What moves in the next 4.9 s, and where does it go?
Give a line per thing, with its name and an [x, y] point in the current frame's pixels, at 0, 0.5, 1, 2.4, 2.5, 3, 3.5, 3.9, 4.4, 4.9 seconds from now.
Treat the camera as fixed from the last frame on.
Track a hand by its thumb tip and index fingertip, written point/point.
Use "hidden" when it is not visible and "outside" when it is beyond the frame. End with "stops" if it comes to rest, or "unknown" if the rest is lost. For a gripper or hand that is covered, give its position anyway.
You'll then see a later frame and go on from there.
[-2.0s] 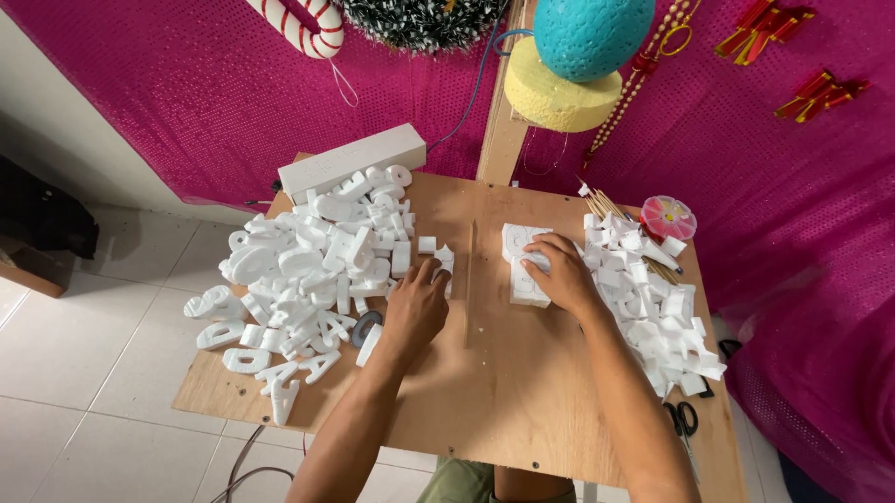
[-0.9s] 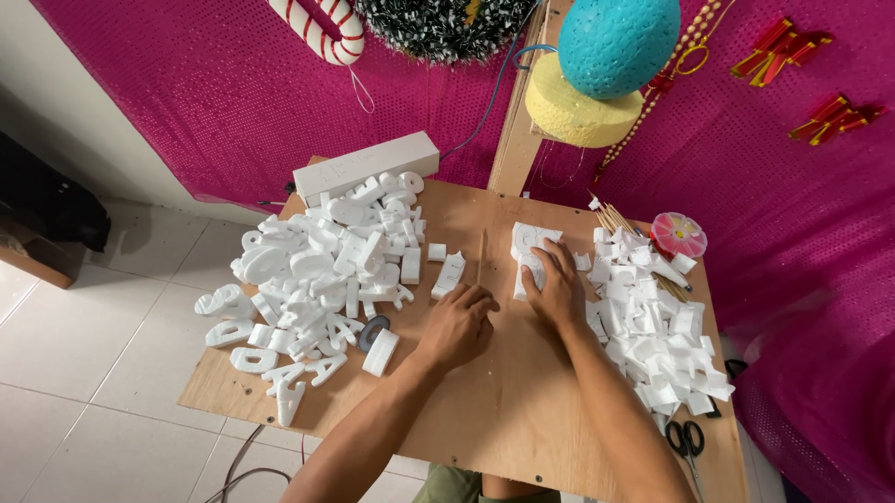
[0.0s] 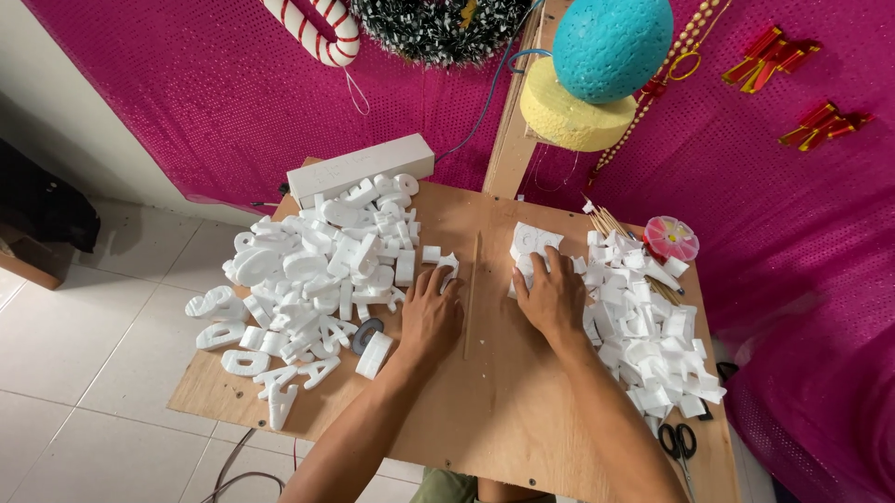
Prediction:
large white foam block with drawn letters: [533, 260] [533, 260] [496, 221] stops
small notched white foam piece: [446, 272] [447, 275] [451, 280] [472, 296] [479, 300] [525, 288] [512, 264] [508, 255] [503, 257] [501, 258]
thin wooden skewer: [471, 286] [471, 286] [471, 286] [446, 321] [445, 322] [448, 338] stops
left hand: [456, 305]/[459, 287] [447, 305]/[447, 279] [449, 312]/[452, 285] [481, 325]/[465, 302] [482, 326]/[473, 302] [472, 301]/[472, 285] [469, 264]/[467, 242] [468, 264]/[477, 248] [475, 267]/[485, 253] [473, 270]/[483, 253]
right hand: [512, 271]/[532, 259] [520, 286]/[547, 260] [534, 245]/[532, 225] [480, 345]/[489, 306] [481, 347]/[487, 308] [507, 310]/[535, 296] [528, 280]/[529, 258] [523, 270]/[519, 249] [521, 269]/[512, 249] [519, 269]/[510, 251]

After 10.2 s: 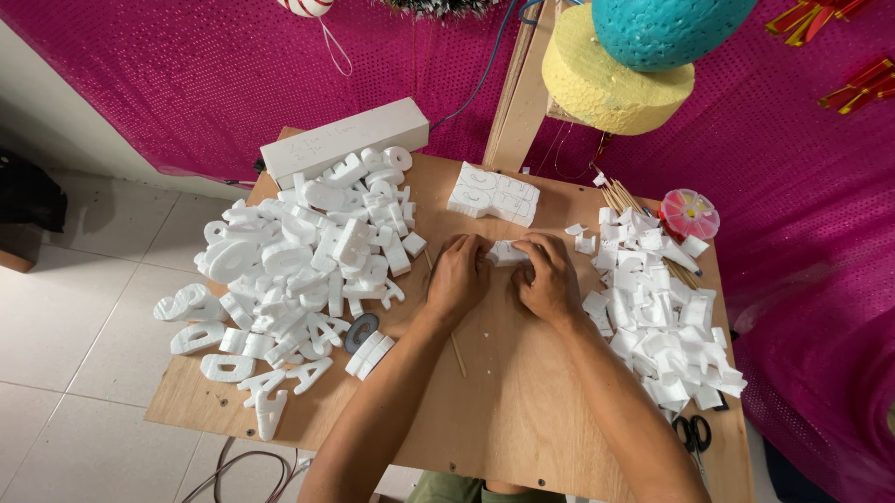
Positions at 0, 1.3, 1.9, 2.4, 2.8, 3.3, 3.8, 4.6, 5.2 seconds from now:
small notched white foam piece: [508, 253] [509, 255] [508, 257] [509, 259] [508, 260] [521, 287] [559, 273] [506, 297] [523, 256]
tiny white foam offcut: hidden hidden hidden hidden hidden hidden [521, 316] [570, 277] [570, 277]
left hand: [481, 260]/[486, 253] [480, 263]/[484, 259] [478, 263]/[483, 261] [478, 262]/[483, 262] [478, 266]/[482, 265] [489, 297]/[489, 288] [507, 322]/[510, 315] [456, 264]/[460, 253] [460, 260]/[470, 262]
right hand: [523, 266]/[515, 246] [524, 269]/[516, 251] [525, 270]/[515, 252] [523, 272]/[514, 254] [522, 274]/[512, 255] [529, 298]/[526, 279] [559, 286]/[571, 269] [518, 310]/[507, 294] [523, 282]/[521, 262]

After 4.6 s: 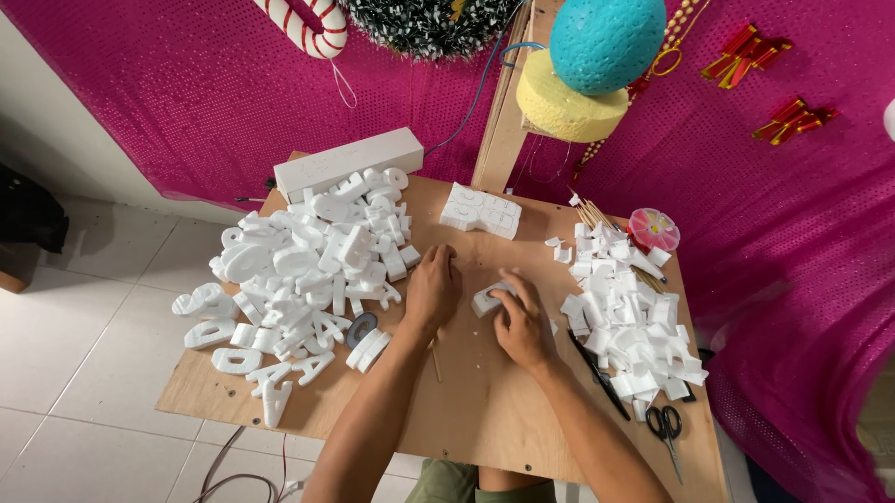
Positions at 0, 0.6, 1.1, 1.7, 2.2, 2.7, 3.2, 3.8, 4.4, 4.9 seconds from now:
small notched white foam piece: [492, 298] [507, 263] [495, 243] stops
left hand: [447, 268]/[450, 259] [451, 266]/[459, 268] [462, 267]/[463, 267] [464, 261]/[463, 266] [465, 259]/[462, 264] [466, 261]/[462, 265] [465, 260]/[462, 265] [464, 262]/[465, 261] [470, 269]/[476, 237] [469, 276]/[476, 239]
right hand: [503, 310]/[493, 294] [507, 287]/[505, 267] [501, 266]/[496, 250] [497, 261]/[492, 244] [496, 261]/[491, 244] [497, 261]/[490, 245] [496, 262]/[493, 247] [499, 263]/[494, 250] [499, 264]/[496, 252] [498, 267]/[502, 242]

